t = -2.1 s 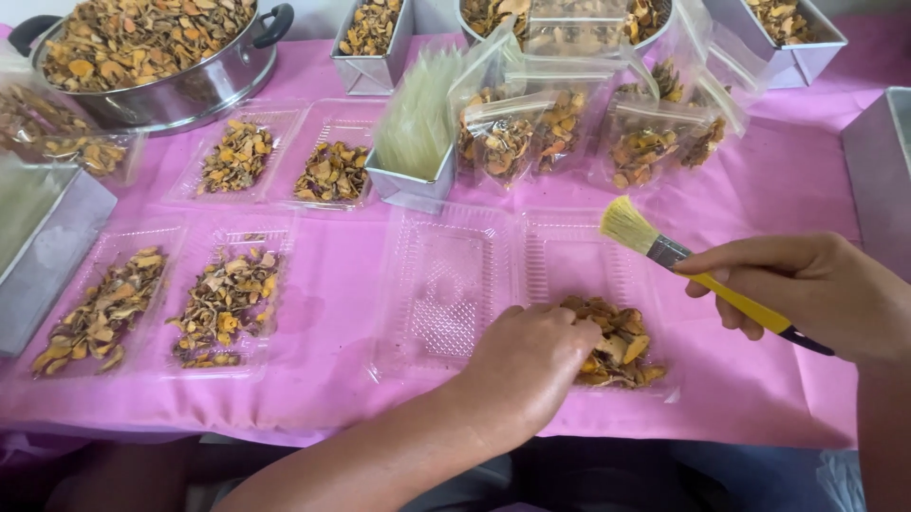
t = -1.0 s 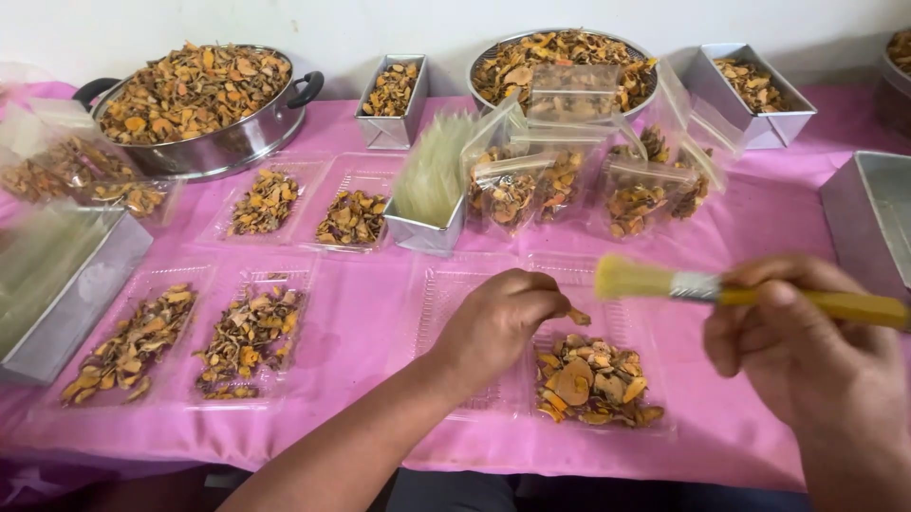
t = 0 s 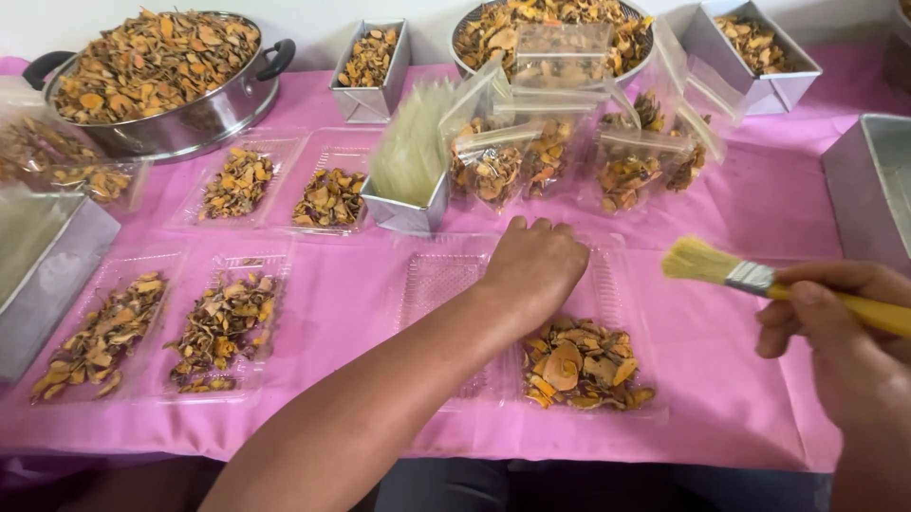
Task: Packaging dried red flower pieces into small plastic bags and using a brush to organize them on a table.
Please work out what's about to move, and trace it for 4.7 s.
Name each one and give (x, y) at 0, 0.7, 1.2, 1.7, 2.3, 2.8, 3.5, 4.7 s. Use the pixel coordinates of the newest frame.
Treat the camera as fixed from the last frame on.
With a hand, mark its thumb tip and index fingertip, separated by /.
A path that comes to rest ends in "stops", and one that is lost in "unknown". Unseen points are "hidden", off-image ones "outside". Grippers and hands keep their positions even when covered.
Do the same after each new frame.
yellow-handled paintbrush: (811, 292) (797, 326) (787, 329) (772, 348) (767, 330) (784, 334) (705, 208) (725, 249)
large round dried orange slice: (562, 367) hidden hidden (586, 333) (571, 269) (560, 263) (546, 257) hidden
left hand: (549, 278)/(554, 289) (555, 370)/(561, 369) (549, 349)/(582, 315) (548, 328)/(587, 262) (548, 277)/(565, 201) (536, 265)/(564, 262) (529, 331)/(537, 344) (549, 270)/(552, 266)
right hand: (799, 287)/(779, 274) (794, 321)/(778, 302) (785, 324)/(766, 305) (748, 343)/(733, 331) (761, 321)/(734, 319) (765, 324)/(745, 310) (675, 202)/(668, 218) (680, 258)/(667, 251)

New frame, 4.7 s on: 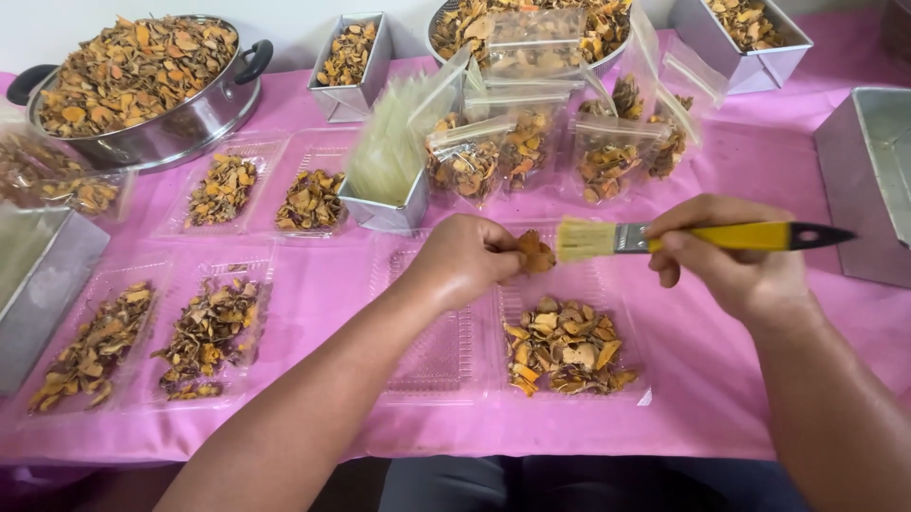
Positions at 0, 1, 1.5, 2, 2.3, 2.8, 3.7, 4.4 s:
yellow-handled paintbrush: (700, 238) (687, 212) (699, 202) (695, 203) (692, 206) (673, 230) (705, 201) (699, 205)
dried brown slice: (532, 250) (555, 239) hidden hidden hidden hidden hidden hidden
left hand: (526, 265)/(530, 260) (550, 230)/(546, 243) (520, 273)/(523, 271) (511, 321)/(531, 334) (539, 297)/(548, 309) (531, 250)/(533, 248) (513, 264)/(516, 282) (530, 305)/(552, 308)
right hand: (654, 249)/(642, 242) (666, 213)/(657, 215) (673, 198)/(661, 205) (667, 199)/(656, 206) (669, 210)/(655, 211) (651, 236)/(637, 230) (681, 202)/(671, 204) (672, 202)/(660, 204)

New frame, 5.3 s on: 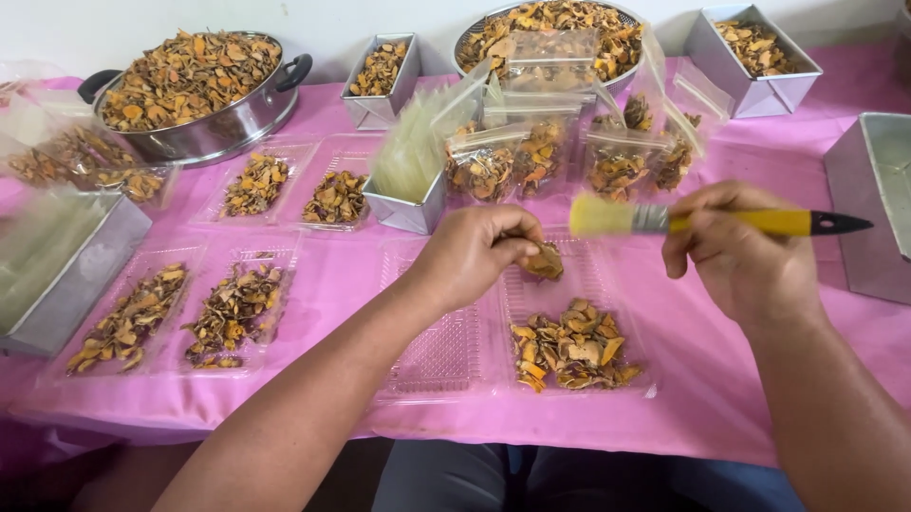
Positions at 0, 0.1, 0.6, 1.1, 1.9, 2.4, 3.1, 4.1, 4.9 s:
yellow-handled paintbrush: (715, 220) (686, 225) (698, 219) (701, 215) (702, 224) (646, 283) (687, 232) (691, 227) (667, 266)
left hand: (534, 251)/(541, 246) (533, 248)/(542, 242) (522, 239)/(537, 229) (537, 283)/(546, 298) (540, 279)/(552, 274) (531, 260)/(537, 220) (522, 245)/(522, 251) (565, 364)/(573, 379) (526, 273)/(536, 261)
right hand: (683, 228)/(667, 227) (680, 222)/(656, 225) (667, 215)/(656, 222) (673, 207)/(659, 215) (669, 226)/(654, 225) (625, 281)/(609, 274) (661, 226)/(647, 231) (664, 221)/(649, 226) (639, 267)/(625, 264)

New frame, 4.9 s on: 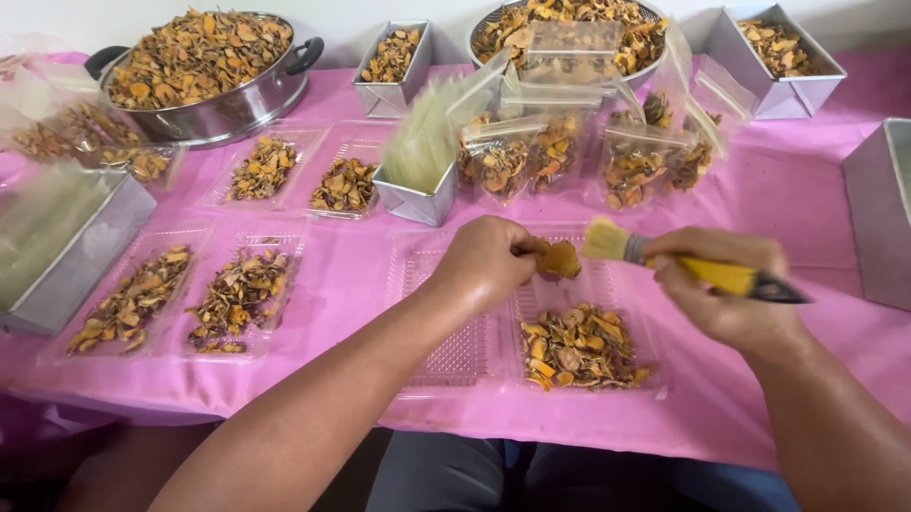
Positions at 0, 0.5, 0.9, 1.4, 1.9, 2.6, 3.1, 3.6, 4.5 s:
yellow-handled paintbrush: (688, 265) (699, 235) (723, 221) (724, 218) (741, 217) (708, 240) (725, 221) (719, 220) (669, 273)
dried orange slice: (558, 257) (579, 263) hidden hidden hidden hidden hidden hidden hidden
thin dried orange slice: hidden hidden hidden hidden (597, 268) (565, 225) hidden hidden hidden
left hand: (540, 267)/(550, 255) (556, 260)/(564, 257) (533, 237)/(539, 234) (562, 306)/(566, 324) (586, 276)/(594, 285) (558, 237)/(558, 242) (531, 253)/(531, 275) (557, 304)/(572, 319) (538, 268)/(549, 277)
right hand: (659, 264)/(643, 260) (693, 230)/(678, 232) (699, 217)/(683, 222) (699, 212)/(686, 217) (711, 215)/(698, 218) (680, 237)/(664, 240) (699, 215)/(681, 219) (694, 215)/(674, 218) (649, 269)/(632, 261)

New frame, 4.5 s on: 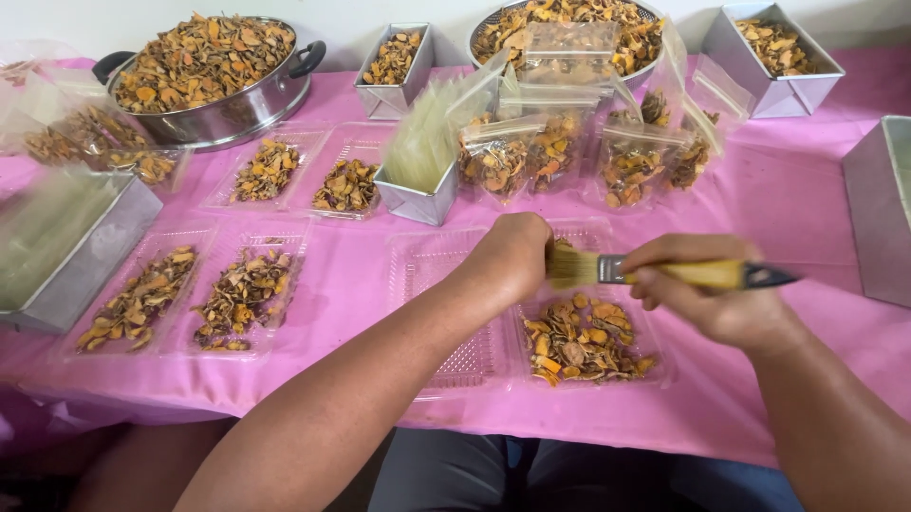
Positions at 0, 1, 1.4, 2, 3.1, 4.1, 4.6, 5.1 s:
yellow-handled paintbrush: (666, 270) (733, 210) (733, 210) (729, 217) (705, 223) (723, 211) (667, 261) (702, 234)
left hand: (537, 267)/(548, 276) (535, 252)/(524, 255) (542, 291)/(551, 309) (563, 298)/(566, 291) (552, 228)/(555, 236) (620, 309)/(623, 335) (558, 250)/(566, 245) (547, 225)/(556, 234)
right hand: (646, 267)/(630, 259) (712, 207)/(702, 210) (709, 203)/(697, 208) (704, 217)/(695, 218) (679, 222)/(663, 227) (701, 204)/(683, 206) (647, 263)/(629, 256) (677, 234)/(658, 234)

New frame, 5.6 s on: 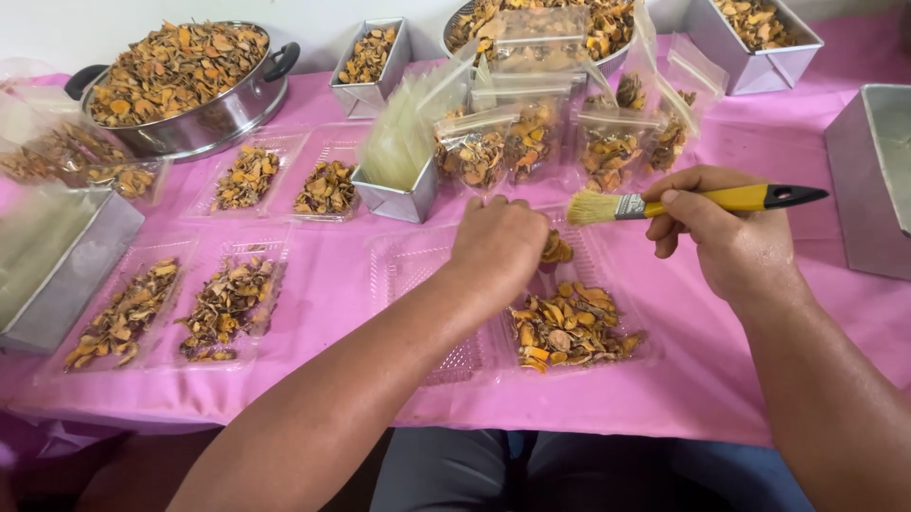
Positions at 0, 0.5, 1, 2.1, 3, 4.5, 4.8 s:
yellow-handled paintbrush: (693, 202) (698, 196) (691, 220) (680, 212) (670, 240) (674, 211) (670, 211)
left hand: (521, 259)/(520, 270) (583, 285)/(598, 317) (551, 267)/(564, 263) (526, 277)/(520, 280) (536, 260)/(543, 259) (566, 328)/(566, 330) (544, 316)/(564, 334)
right hand: (670, 198)/(648, 201) (674, 191)/(653, 195) (663, 218)/(644, 215) (658, 211)/(637, 213) (648, 233)/(629, 228) (653, 207)/(633, 210) (651, 209)/(629, 212)

